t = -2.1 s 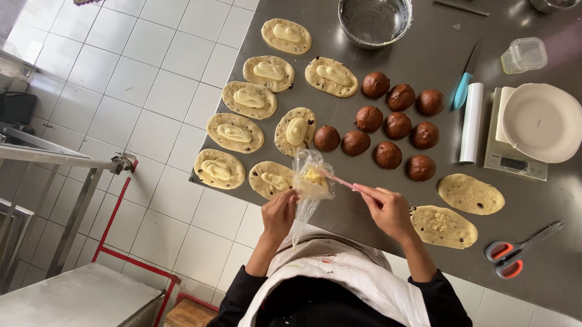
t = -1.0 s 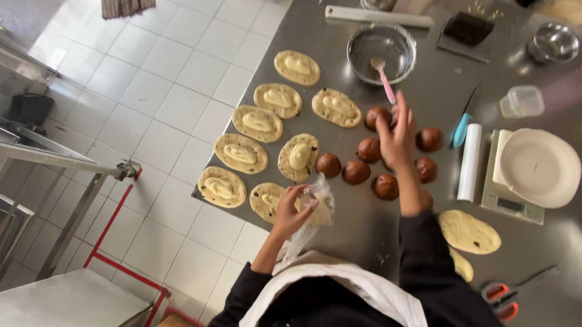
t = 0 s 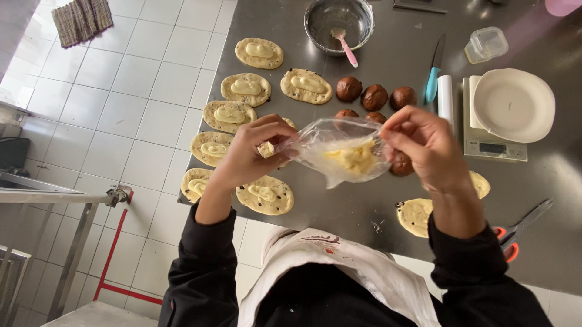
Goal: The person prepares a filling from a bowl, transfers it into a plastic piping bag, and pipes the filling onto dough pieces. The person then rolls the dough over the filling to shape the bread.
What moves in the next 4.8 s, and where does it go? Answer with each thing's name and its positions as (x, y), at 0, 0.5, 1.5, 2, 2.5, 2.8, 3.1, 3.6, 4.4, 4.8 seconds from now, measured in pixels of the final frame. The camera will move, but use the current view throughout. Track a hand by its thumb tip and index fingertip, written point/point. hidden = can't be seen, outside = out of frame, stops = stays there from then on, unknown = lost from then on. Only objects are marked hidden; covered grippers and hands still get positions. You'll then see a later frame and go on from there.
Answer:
clear plastic piping bag: (338, 153) (345, 152) (336, 106) (362, 100) (368, 124) (365, 113) (323, 116) (318, 174) (279, 180) (287, 187)
left hand: (294, 154)/(296, 142) (308, 172)/(309, 152) (307, 89)/(319, 70) (380, 97)/(388, 80) (392, 129)/(404, 116) (374, 83)/(384, 87) (321, 49)/(333, 71) (363, 196)/(371, 179) (308, 202)/(319, 189) (313, 212)/(323, 199)
right hand: (386, 137)/(385, 137) (390, 120)/(392, 121) (390, 104)/(385, 100) (421, 90)/(396, 77) (398, 147)/(380, 107) (365, 124)/(358, 104) (322, 137)/(318, 144) (313, 148)/(298, 170) (273, 153)/(268, 178) (284, 159)/(282, 183)

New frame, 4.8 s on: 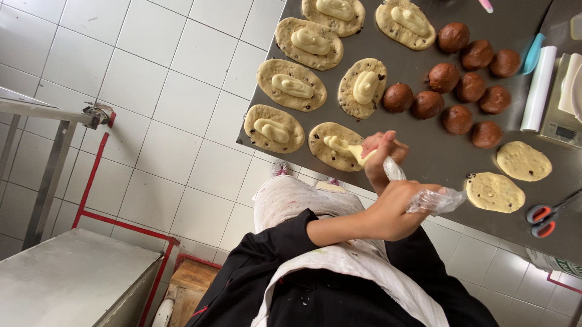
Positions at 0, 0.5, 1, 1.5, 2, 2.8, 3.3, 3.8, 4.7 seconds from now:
clear plastic piping bag: (389, 167) (406, 175) (573, 282) (570, 262) (577, 269) outside outside outside outside
left hand: (431, 207)/(445, 194) (454, 240)/(480, 226) outside outside outside outside outside outside outside
right hand: (390, 133)/(370, 156) (395, 150)/(378, 157) outside/(553, 248) outside/(540, 232) outside/(546, 244) outside outside/(567, 184) outside/(573, 195) outside

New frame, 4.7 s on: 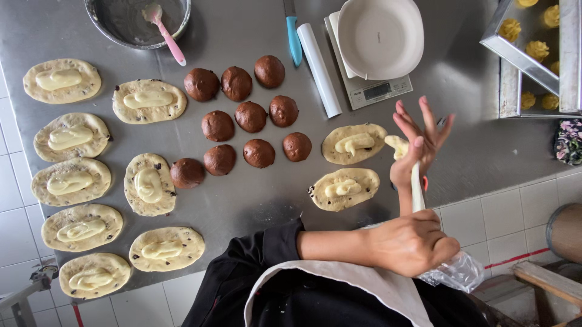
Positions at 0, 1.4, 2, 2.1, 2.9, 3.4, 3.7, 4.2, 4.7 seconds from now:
clear plastic piping bag: (416, 184) (411, 221) (187, 213) (161, 218) outside outside outside outside outside
left hand: (446, 255)/(438, 248) (425, 301)/(452, 285) (224, 305)/(224, 289) (195, 310)/(196, 294) outside outside outside outside outside
right hand: (422, 135)/(391, 114) (426, 180)/(395, 193) (197, 149)/(192, 187) (171, 153)/(169, 189) (37, 158)/(50, 179) (18, 167)/(46, 203) (54, 244)/(76, 264) (86, 261)/(106, 269) (30, 193)/(56, 215)

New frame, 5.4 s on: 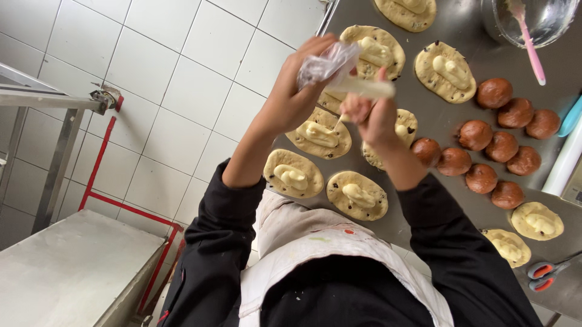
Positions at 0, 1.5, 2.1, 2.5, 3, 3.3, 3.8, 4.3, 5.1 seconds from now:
clear plastic piping bag: (356, 85) outside outside outside hidden hidden hidden hidden hidden
left hand: (332, 70)/(347, 47) outside outside outside (363, 173)/(369, 167) (363, 174)/(366, 169) (369, 179)/(368, 175) (355, 209)/(359, 204) (329, 187)/(345, 175)
right hand: (388, 70)/(372, 109) outside/(396, 24) outside (483, 34)/(502, 1) (401, 203)/(404, 191) (383, 187)/(384, 182) (379, 185)/(379, 177) (376, 214)/(381, 211) (388, 215)/(402, 203)

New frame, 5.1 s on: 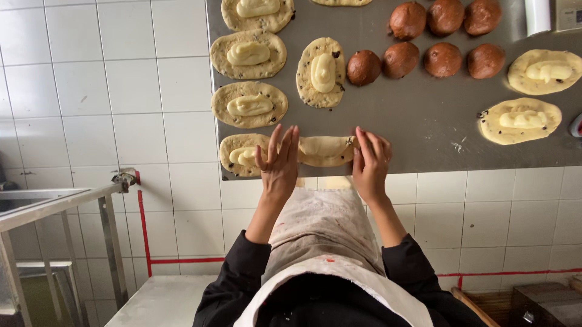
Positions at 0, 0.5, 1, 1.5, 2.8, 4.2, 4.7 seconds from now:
left hand: (288, 153)/(293, 135) (313, 163)/(309, 151) (316, 180)/(317, 160) (319, 175)/(322, 156) (317, 172)/(317, 160) (315, 185)/(318, 170) (310, 185)/(309, 169)
right hand: (355, 149)/(357, 131) (336, 162)/(339, 158) (323, 171)/(326, 158) (324, 171)/(329, 156) (328, 172)/(334, 161) (322, 182)/(329, 170) (315, 184)/(330, 168)

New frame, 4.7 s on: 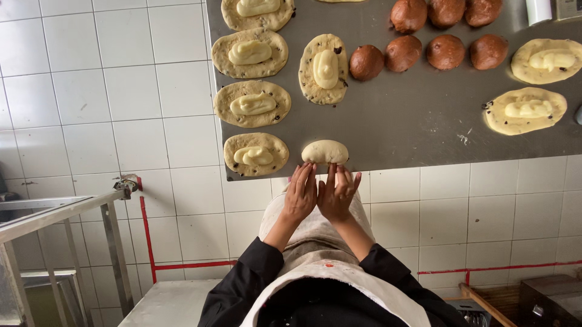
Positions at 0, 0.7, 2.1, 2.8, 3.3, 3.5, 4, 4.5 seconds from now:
pale chocolate-chip dough piece: (325, 153) (323, 159) (339, 143) (342, 148) (341, 151) (339, 147) (329, 153) (462, 114)
left hand: (315, 180)/(313, 165) (317, 186)/(320, 172) (336, 160)/(338, 123) (335, 168)/(337, 131) (334, 160)/(337, 130) (324, 149)/(318, 126) (309, 161)/(302, 147) (399, 134)/(394, 113)
right hand: (320, 179)/(334, 162) (319, 179)/(325, 168) (334, 163)/(356, 115) (343, 166)/(366, 124) (341, 169)/(352, 130) (344, 175)/(342, 123) (332, 169)/(322, 138) (463, 120)/(481, 92)

